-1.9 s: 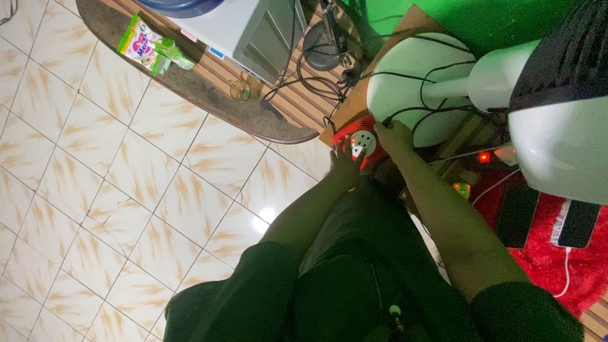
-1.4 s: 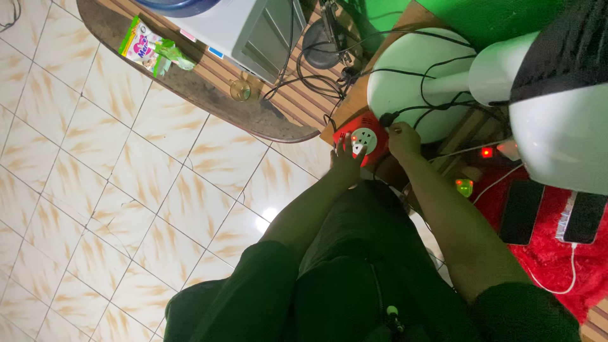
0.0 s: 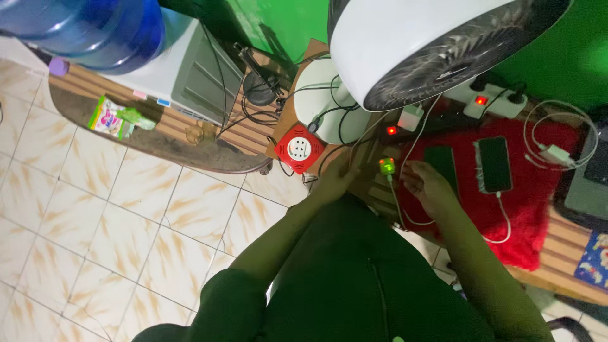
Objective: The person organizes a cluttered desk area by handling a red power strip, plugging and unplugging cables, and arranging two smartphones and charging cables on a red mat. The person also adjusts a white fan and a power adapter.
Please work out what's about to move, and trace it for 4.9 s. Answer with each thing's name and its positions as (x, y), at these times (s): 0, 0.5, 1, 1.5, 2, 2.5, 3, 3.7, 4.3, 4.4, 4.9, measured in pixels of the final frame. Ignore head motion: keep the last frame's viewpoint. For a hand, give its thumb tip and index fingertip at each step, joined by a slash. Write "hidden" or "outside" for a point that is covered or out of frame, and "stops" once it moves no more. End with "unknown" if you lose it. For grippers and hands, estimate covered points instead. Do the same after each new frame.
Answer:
round black power plug: (478, 84) (478, 84) (478, 84) (478, 84) (478, 84) (478, 84) (470, 88) (465, 88) stops
left hand: (359, 170)/(352, 149) (381, 184)/(371, 167) (384, 190)/(374, 171) (378, 183)/(372, 160) (398, 167)/(391, 149) (448, 146)/(438, 126) (453, 151)/(447, 120) (453, 158)/(449, 118) (452, 162)/(445, 118) stops
right hand: (418, 166)/(410, 164) (440, 166)/(429, 166) (449, 167)/(439, 166) (451, 169)/(440, 167) (482, 143)/(470, 144) (523, 82)/(523, 78) (470, 89)/(484, 86) (463, 90)/(476, 86) (463, 89)/(477, 86) (463, 91)/(475, 87) (469, 88)/(478, 85)

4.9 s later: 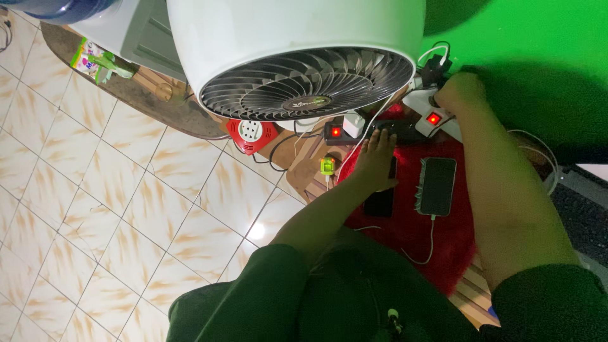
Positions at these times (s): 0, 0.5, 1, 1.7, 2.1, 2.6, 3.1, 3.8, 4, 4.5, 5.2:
red square power strip reel: (251, 132) (251, 132) (251, 132) (251, 132) (251, 132) (251, 132) (251, 132) (251, 132) (257, 131) (261, 136) (233, 137)
round black power plug: (434, 99) (438, 99) (435, 102) (410, 93) (404, 102) hidden hidden hidden hidden hidden hidden
left hand: (396, 183)/(392, 133) (396, 180)/(393, 136) (396, 173)/(395, 135) (384, 200)/(385, 162) (376, 213)/(373, 176) (369, 206)/(363, 171) (358, 211)/(351, 176) (271, 159)/(260, 156) (262, 150)/(246, 151) (259, 145)/(261, 150) (226, 154)/(232, 148)
right hand: (439, 100)/(451, 97) (434, 103)/(451, 102) (427, 109)/(441, 94) (403, 98)/(415, 84) (395, 108)/(400, 95) (403, 123)/(403, 117) (400, 191)/(398, 184) (346, 185)/(347, 177) (337, 190)/(339, 183) (335, 194)/(336, 189) (317, 189)/(318, 182)

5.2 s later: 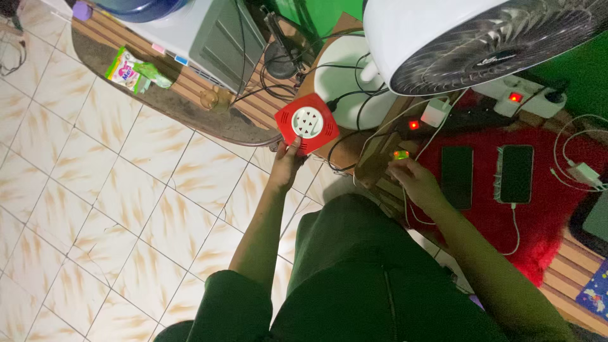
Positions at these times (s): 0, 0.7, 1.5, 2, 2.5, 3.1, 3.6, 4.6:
red square power strip reel: (307, 123) (348, 125) (385, 138) (391, 127) (384, 132) stops
left hand: (297, 141)/(297, 137) (334, 147)/(328, 131) (373, 157)/(365, 136) (388, 157)/(374, 132) (375, 155)/(364, 133) (368, 148)/(360, 129) (383, 156)/(370, 136) (376, 150)/(365, 131)
right hand: (395, 170)/(392, 166) (384, 157)/(398, 135) (392, 156)/(398, 134) (410, 126)/(408, 126) (391, 151)/(400, 129) (390, 148)/(394, 128) (400, 127)/(400, 133) (396, 135)/(399, 128)

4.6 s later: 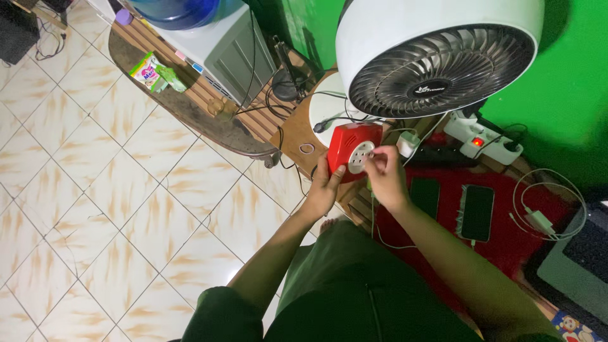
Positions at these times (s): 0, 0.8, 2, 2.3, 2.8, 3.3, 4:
red square power strip reel: (354, 152) (361, 153) (363, 152) (355, 143) (221, 103) (261, 115) (359, 157)
left hand: (344, 168)/(338, 150) (348, 168)/(344, 150) (353, 173)/(345, 152) (343, 159)/(334, 140) (209, 129)/(194, 111) (228, 137)/(225, 114) (344, 164)/(340, 153)
right hand: (365, 158)/(370, 154) (365, 167)/(376, 151) (379, 154)/(373, 161) (364, 161)/(372, 151) (358, 164)/(361, 156) (354, 165)/(355, 155) (359, 173)/(366, 153)

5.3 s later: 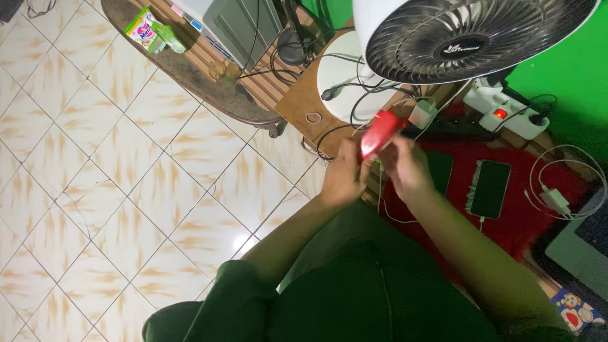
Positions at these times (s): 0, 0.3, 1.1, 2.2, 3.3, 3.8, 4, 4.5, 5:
red square power strip reel: (380, 136) (374, 128) (368, 127) (368, 125) (366, 126) (359, 137) (355, 138) (341, 156) (318, 170)
thin black power cord: (309, 147) (309, 147) (309, 147) (309, 147) (309, 147) (309, 147) (309, 147) (309, 147) (244, 129)
left hand: (375, 156)/(359, 143) (366, 150)/(353, 138) (359, 150)/(347, 132) (360, 148)/(346, 126) (357, 144)/(343, 129) (349, 134)/(337, 121) (342, 131)/(332, 117) (281, 129)/(291, 124) (255, 109)/(261, 106)
right hand: (396, 136)/(391, 140) (385, 139)/(390, 133) (375, 132)/(369, 134) (371, 144)/(383, 132) (373, 155)/(372, 137) (355, 154)/(368, 135) (351, 153)/(366, 131) (355, 159)/(356, 147) (326, 177)/(331, 153)

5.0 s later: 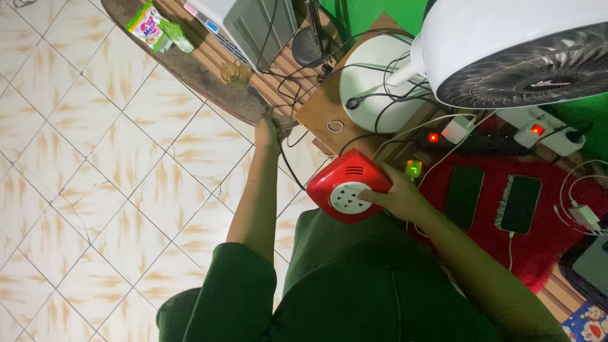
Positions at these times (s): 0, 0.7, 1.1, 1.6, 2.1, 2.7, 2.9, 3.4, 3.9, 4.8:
red square power strip reel: (349, 187) (384, 183) (345, 188) (346, 201) (324, 225) (317, 216) (315, 217) (328, 217) (388, 204) (385, 190)
thin black power cord: (282, 152) (291, 104) (311, 104) (305, 104) (300, 109) (300, 90) (302, 85) (315, 64) (306, 23) outside
left hand: (270, 115)/(276, 111) (291, 103)/(295, 105) (347, 146)/(358, 144) (321, 114)/(318, 115) (308, 115)/(290, 110) (296, 94)/(294, 91) (304, 87)/(299, 85) (301, 48)/(313, 48) (304, 8)/outside (326, 4)/outside
right hand: (359, 196)/(362, 169) (403, 187)/(401, 158) (371, 182)/(355, 172) (359, 199)/(359, 172) (329, 229)/(333, 208) (320, 224)/(330, 203) (316, 224)/(324, 202) (325, 222)/(325, 197) (386, 205)/(398, 187) (386, 189)/(396, 177)

